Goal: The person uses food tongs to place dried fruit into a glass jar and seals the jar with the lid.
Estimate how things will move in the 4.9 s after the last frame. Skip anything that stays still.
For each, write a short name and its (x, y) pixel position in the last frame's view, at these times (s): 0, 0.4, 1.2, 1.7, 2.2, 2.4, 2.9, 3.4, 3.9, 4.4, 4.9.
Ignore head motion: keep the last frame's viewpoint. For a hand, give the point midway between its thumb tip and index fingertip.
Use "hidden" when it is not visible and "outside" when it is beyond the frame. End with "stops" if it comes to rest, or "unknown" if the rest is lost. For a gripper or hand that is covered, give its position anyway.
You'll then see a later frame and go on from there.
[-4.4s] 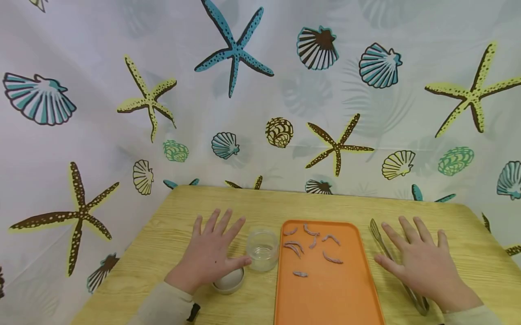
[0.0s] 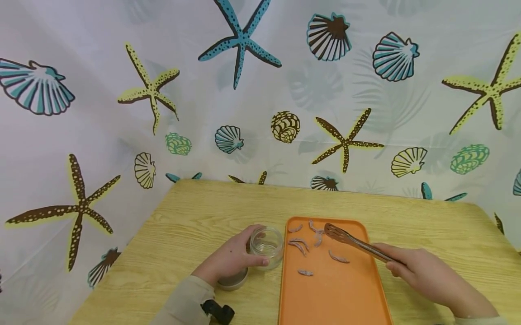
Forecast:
metal food tongs: (365, 246) (346, 245) (317, 242) (331, 235) (354, 235) (353, 237) (353, 242) (353, 237) (347, 234) (324, 241) (321, 246)
bent dried fruit strip: (323, 232) (303, 228) hidden hidden hidden hidden hidden hidden hidden hidden hidden
curled dried fruit strip: (313, 227) (313, 227) (313, 227) (313, 227) (313, 227) (313, 227) (316, 225) (315, 223) (306, 218) (277, 225) hidden
right hand: (351, 245) (336, 245) (311, 241) (321, 236) (339, 235) (340, 238) (339, 241) (341, 238) (338, 234) (321, 241) (316, 244)

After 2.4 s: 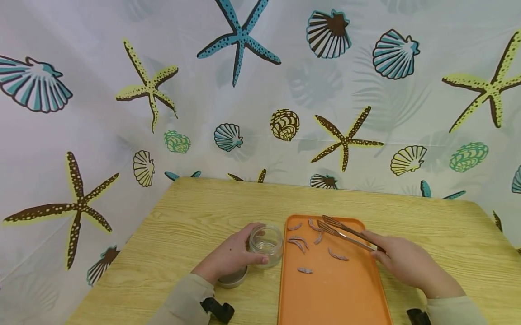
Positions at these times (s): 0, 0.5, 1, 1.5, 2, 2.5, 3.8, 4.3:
metal food tongs: (353, 236) (352, 240) (352, 235) (346, 232) (323, 239) (321, 244) (334, 248) (335, 245)
curled dried fruit strip: (314, 227) (315, 223) (314, 222) (305, 217) (276, 224) hidden hidden hidden
right hand: (340, 236) (338, 239) (340, 236) (337, 233) (320, 239) (315, 242) (323, 246) (324, 246)

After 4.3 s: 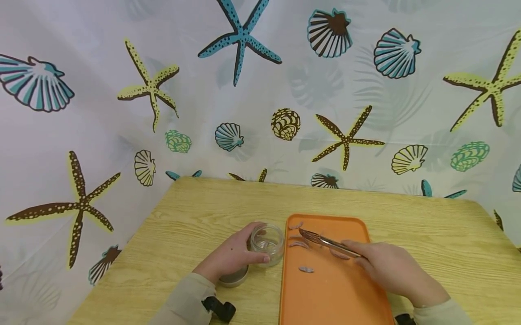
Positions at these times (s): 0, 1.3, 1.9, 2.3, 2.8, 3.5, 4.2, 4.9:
metal food tongs: (336, 245) (328, 238) (315, 244) (317, 243) (330, 234) (328, 229) (334, 236) (321, 237)
thin dried fruit strip: (299, 238) (288, 224) (273, 229) (272, 239) hidden hidden hidden hidden
short curved dried fruit strip: (296, 227) (296, 227) (296, 227) (296, 227) (296, 227) (296, 227) (298, 228) (281, 225)
right hand: (324, 245) (320, 238) (309, 243) (309, 242) (319, 235) (317, 227) (323, 234) (314, 236)

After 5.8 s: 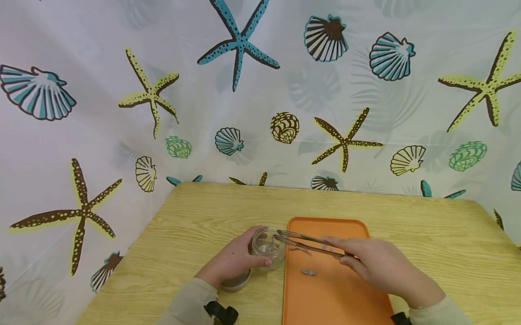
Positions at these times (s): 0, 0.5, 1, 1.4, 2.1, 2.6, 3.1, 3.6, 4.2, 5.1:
metal food tongs: (317, 244) (325, 243) (331, 246) (334, 252) (336, 247) (332, 242) (323, 243) (316, 243) (321, 243) (354, 250)
arched dried fruit strip: (301, 249) (301, 249) (301, 249) (301, 249) (300, 240) (292, 233) (281, 233) (275, 236) hidden hidden
right hand: (310, 242) (317, 241) (323, 245) (324, 247) (328, 243) (326, 241) (315, 241) (310, 241) (312, 241) (343, 247)

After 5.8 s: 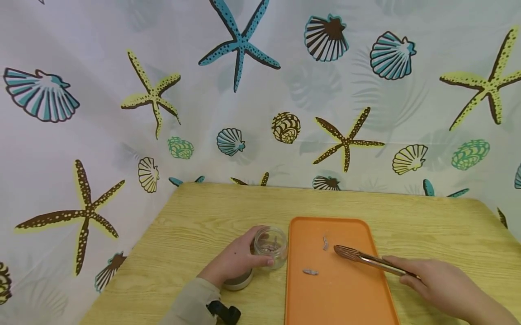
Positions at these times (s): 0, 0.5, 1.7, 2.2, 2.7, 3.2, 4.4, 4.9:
metal food tongs: (375, 262) (371, 256) (313, 239) (310, 239) (315, 241) (331, 245) (359, 251) (360, 252)
long dried fruit strip: (343, 255) (336, 246) (279, 234) (275, 237) hidden hidden hidden hidden
right hand: (362, 259) (359, 255) (310, 237) (305, 237) (309, 239) (323, 243) (347, 247) (346, 248)

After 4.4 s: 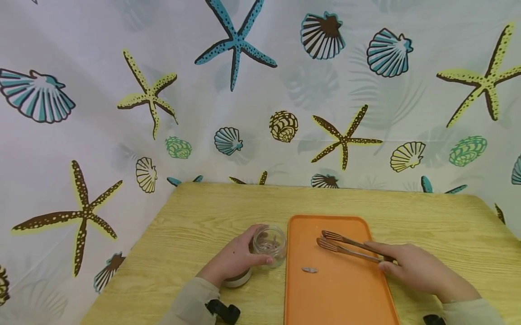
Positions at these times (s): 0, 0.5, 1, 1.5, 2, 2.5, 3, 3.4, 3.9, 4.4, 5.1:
metal food tongs: (357, 248) (358, 250) (358, 249) (359, 247) (340, 242) (312, 241) (328, 246) (341, 265) (342, 264) (338, 255) (313, 238)
small dried fruit piece: (326, 241) (326, 241) (327, 239) (326, 238) (306, 230) hidden hidden hidden hidden hidden hidden
short flat dried fruit piece: (309, 269) (309, 269) (309, 269) (309, 269) (309, 269) (309, 269) (309, 269) (309, 269) (309, 262) (307, 249) (281, 232)
right hand: (345, 245) (345, 246) (345, 246) (345, 244) (332, 240) (306, 239) (321, 244) (331, 257) (333, 257) (332, 251) (308, 236)

